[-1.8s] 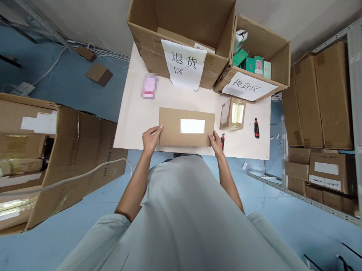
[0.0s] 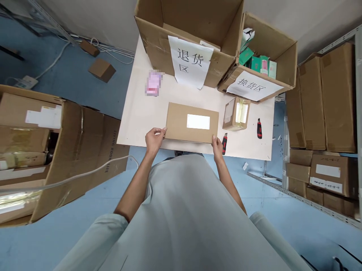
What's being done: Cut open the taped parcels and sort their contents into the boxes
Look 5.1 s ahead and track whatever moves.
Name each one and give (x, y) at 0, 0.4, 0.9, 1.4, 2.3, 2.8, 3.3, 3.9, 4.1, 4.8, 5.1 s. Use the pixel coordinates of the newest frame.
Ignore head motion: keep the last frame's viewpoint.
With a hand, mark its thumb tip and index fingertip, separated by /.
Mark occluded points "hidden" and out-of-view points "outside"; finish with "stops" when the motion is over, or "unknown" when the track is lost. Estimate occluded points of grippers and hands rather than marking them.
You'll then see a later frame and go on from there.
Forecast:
long taped cardboard parcel: (192, 123) (176, 118) (184, 121) (189, 125) (194, 119) stops
small taped cardboard parcel: (236, 114) (236, 114) (236, 114) (236, 114) (239, 113) (243, 111) (247, 110) stops
red and black utility knife: (225, 144) (225, 144) (225, 144) (225, 144) (225, 144) (225, 144) (225, 144) (225, 140) (231, 134) (186, 117) (184, 119)
left hand: (167, 127)/(163, 132) (145, 128)/(143, 132) (159, 128)/(154, 132) (159, 123)/(156, 127) (230, 118)/(221, 120) (251, 120)/(240, 124) (248, 116)/(237, 122) (179, 105)/(174, 110) (163, 104)/(161, 113) (169, 117)/(170, 108) (172, 119)/(174, 113)
right hand: (214, 135)/(210, 135) (184, 139)/(193, 127) (202, 139)/(209, 130) (212, 140)/(214, 134) (236, 124)/(242, 121) (243, 126)/(243, 123) (228, 136)/(230, 136) (224, 135)/(226, 136) (232, 126)/(233, 128) (181, 118)/(182, 117) (181, 119)/(180, 117)

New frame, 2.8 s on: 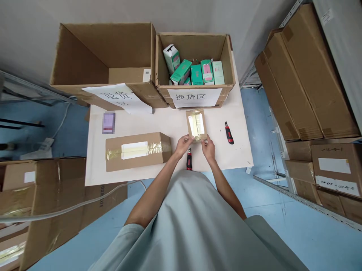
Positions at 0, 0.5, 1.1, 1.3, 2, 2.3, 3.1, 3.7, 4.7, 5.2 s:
long taped cardboard parcel: (138, 151) (138, 151) (138, 151) (138, 151) (137, 152) (140, 152) (137, 153) (144, 153) stops
red and black utility knife: (189, 160) (189, 160) (186, 160) (178, 158) (116, 158) (119, 158) (112, 159) (152, 153) (178, 153) (183, 153)
left hand: (196, 136)/(192, 142) (183, 136)/(180, 143) (98, 151)/(105, 153) (91, 152)/(99, 157) (101, 161)/(106, 150) (106, 162)/(113, 153) (102, 163)/(111, 155) (113, 161)/(115, 155) (122, 155)/(120, 154) unknown
right hand: (202, 140)/(206, 135) (193, 153)/(198, 151) (182, 156)/(187, 155) (173, 151)/(180, 150) (105, 162)/(116, 156) (111, 161)/(118, 156) (108, 160)/(115, 158) (153, 153)/(154, 153) (184, 152)/(180, 153) (184, 153)/(183, 152)

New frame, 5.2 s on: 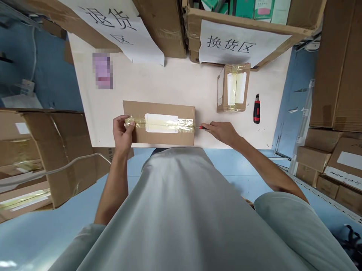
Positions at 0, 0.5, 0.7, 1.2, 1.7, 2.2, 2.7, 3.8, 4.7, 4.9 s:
long taped cardboard parcel: (157, 123) (155, 123) (150, 124) (145, 123) (163, 121) (149, 120) (149, 120) (143, 120) (143, 116) (144, 115)
red and black utility knife: (204, 128) (195, 130) (194, 131) (187, 130) (173, 129) (129, 145) (118, 138) (120, 144) (191, 135) (189, 133)
right hand: (207, 129)/(203, 126) (192, 130)/(189, 126) (192, 131)/(188, 127) (182, 131)/(187, 125) (167, 130)/(176, 119) (121, 149)/(132, 133) (111, 145)/(122, 128) (125, 163)/(129, 143) (188, 139)/(193, 126) (186, 138)/(189, 125)

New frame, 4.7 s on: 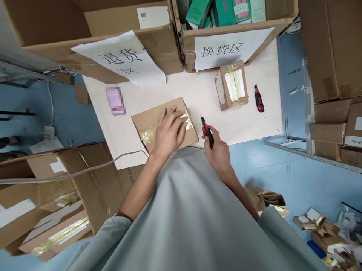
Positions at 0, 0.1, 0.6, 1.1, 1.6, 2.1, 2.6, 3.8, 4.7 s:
long taped cardboard parcel: (165, 126) (165, 125) (162, 129) (164, 130) (149, 138) (141, 140) (168, 132) (171, 135) (180, 132)
red and black utility knife: (208, 133) (206, 132) (197, 126) (204, 127) (212, 128) (189, 133) (209, 136) (160, 139) (211, 128)
left hand: (187, 124)/(190, 119) (187, 125)/(189, 120) (188, 125)/(191, 120) (188, 126)/(193, 120) (167, 136)/(168, 123) (121, 159)/(112, 145) (140, 145)/(134, 133) (155, 143)/(157, 134) (158, 141)/(155, 134)
right hand: (206, 138)/(207, 126) (204, 137)/(203, 126) (197, 132)/(199, 119) unknown

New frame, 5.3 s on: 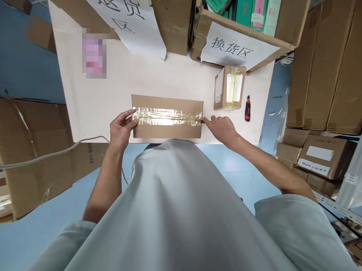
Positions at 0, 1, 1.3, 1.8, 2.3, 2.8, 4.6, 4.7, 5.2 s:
long taped cardboard parcel: (168, 117) (168, 119) (159, 117) (149, 113) (171, 109) (152, 109) (159, 111) (160, 110) (160, 105)
red and black utility knife: (201, 121) (210, 121) (199, 122) (188, 122) (184, 116) (147, 124) hidden (133, 141) (204, 114)
left hand: (141, 119)/(134, 111) (141, 118)/(135, 112) (128, 115)/(122, 111) (110, 118)/(109, 109) (154, 121)/(156, 116) (132, 94)/(136, 81) (133, 96)/(139, 89) (133, 96)/(138, 89) (187, 107)/(192, 99)
right hand: (217, 127)/(207, 121) (212, 123)/(208, 121) (198, 123)/(192, 120) (188, 123)/(187, 120) (191, 120)/(190, 111) (154, 128)/(162, 120) unknown

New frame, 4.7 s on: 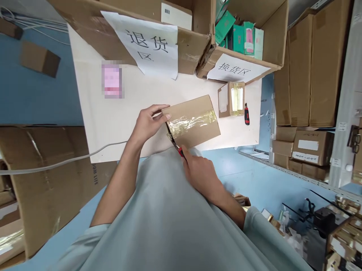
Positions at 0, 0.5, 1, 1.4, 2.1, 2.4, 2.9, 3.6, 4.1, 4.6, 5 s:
long taped cardboard parcel: (191, 123) (193, 119) (192, 122) (190, 124) (189, 126) (189, 126) (191, 126) (176, 128) (160, 128) (184, 117) (186, 121)
red and black utility knife: (180, 151) (243, 119) (245, 118) (239, 121) (230, 122) (230, 124) (234, 128) (221, 130) (218, 139) (218, 139) hidden
left hand: (172, 114)/(170, 107) (213, 118)/(215, 112) (214, 121)/(215, 117) (213, 121)/(215, 117) (212, 123)/(216, 117) (213, 125)/(217, 119) (213, 125)/(216, 121) (181, 129)/(185, 123) (139, 136)/(142, 126) (150, 130)/(154, 117) (164, 141)/(163, 121)
right hand: (186, 160)/(183, 146) (224, 126)/(221, 122) (221, 130)/(216, 122) (220, 129)/(218, 119) (222, 135)/(221, 120) (223, 138)/(222, 125) (221, 138)/(222, 126) (216, 133)/(218, 128) (199, 129)/(195, 131) (210, 126)/(208, 125) (208, 133)/(211, 125)

